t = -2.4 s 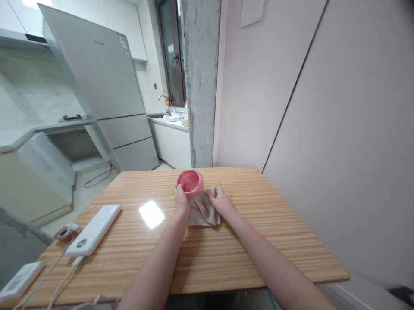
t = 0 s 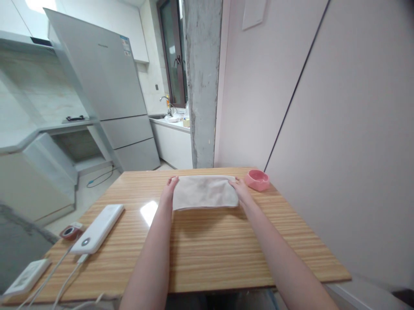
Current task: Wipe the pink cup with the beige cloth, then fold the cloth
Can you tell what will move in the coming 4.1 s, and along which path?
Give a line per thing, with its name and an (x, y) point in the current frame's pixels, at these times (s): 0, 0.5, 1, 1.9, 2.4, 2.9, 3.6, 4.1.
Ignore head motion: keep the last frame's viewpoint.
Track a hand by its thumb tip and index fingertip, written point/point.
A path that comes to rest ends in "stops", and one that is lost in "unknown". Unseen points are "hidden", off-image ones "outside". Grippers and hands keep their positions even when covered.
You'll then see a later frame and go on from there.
beige cloth: (205, 192) (206, 197) (207, 193) (202, 191) (234, 198) (271, 209) stops
left hand: (176, 177)/(177, 179) (185, 194)/(181, 196) (182, 193)/(182, 188) (212, 196)/(216, 185) (207, 190)/(209, 190) (212, 201)/(214, 201) (210, 199)/(214, 195) (212, 196)/(213, 198)
right hand: (229, 182)/(230, 176) (228, 196)/(227, 194) (230, 189)/(229, 187) (216, 193)/(215, 195) (249, 198)/(248, 199) unknown

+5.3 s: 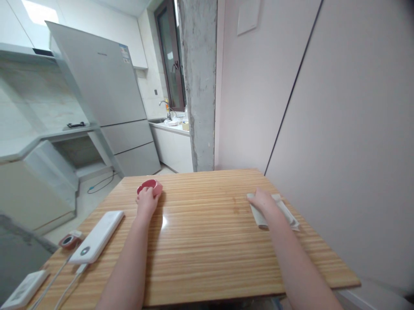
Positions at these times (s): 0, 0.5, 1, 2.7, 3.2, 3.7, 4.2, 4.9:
pink cup: (149, 188) (151, 188) (150, 192) (150, 192) (150, 192) (150, 192) (150, 192) (177, 184)
beige cloth: (274, 213) (239, 216) (187, 221) (134, 226) stops
left hand: (158, 193)/(156, 192) (161, 192)/(157, 186) (173, 222)/(173, 200) (213, 195)/(216, 198) (213, 196)/(216, 198) (213, 196)/(216, 198) (188, 185)/(190, 183) (182, 191)/(181, 189)
right hand: (248, 198)/(252, 194) (225, 205)/(228, 210) (213, 197)/(215, 202) (206, 193)/(206, 190) (207, 193)/(207, 191) (207, 193)/(207, 191) (215, 186)/(212, 185) (218, 185)/(216, 185)

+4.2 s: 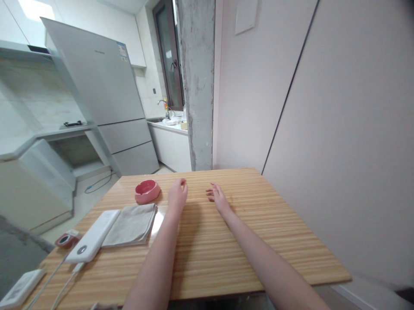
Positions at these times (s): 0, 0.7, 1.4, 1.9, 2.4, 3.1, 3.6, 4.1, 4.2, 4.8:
pink cup: (148, 191) (174, 183) (207, 193) (205, 190) (205, 190) (205, 190) (206, 192) (202, 189) (203, 187) (196, 184)
beige cloth: (131, 225) (131, 225) (131, 225) (131, 225) (162, 222) (193, 203) (223, 172) (210, 192) (210, 191) (205, 190)
left hand: (185, 184)/(188, 182) (180, 190)/(178, 188) (208, 205)/(206, 200) (186, 202)/(185, 189) (162, 223)/(169, 220) (190, 192)/(188, 189) (196, 188)/(195, 186) (201, 189)/(199, 185) (201, 187)/(195, 182) (193, 183)/(193, 186)
right hand: (212, 186)/(210, 184) (215, 185)/(213, 184) (213, 187)/(211, 185) (215, 186)/(212, 185) (222, 184)/(222, 178) (203, 195)/(203, 180) (222, 182)/(219, 176) (205, 204)/(203, 197) (204, 203)/(202, 195) (205, 200)/(201, 199)

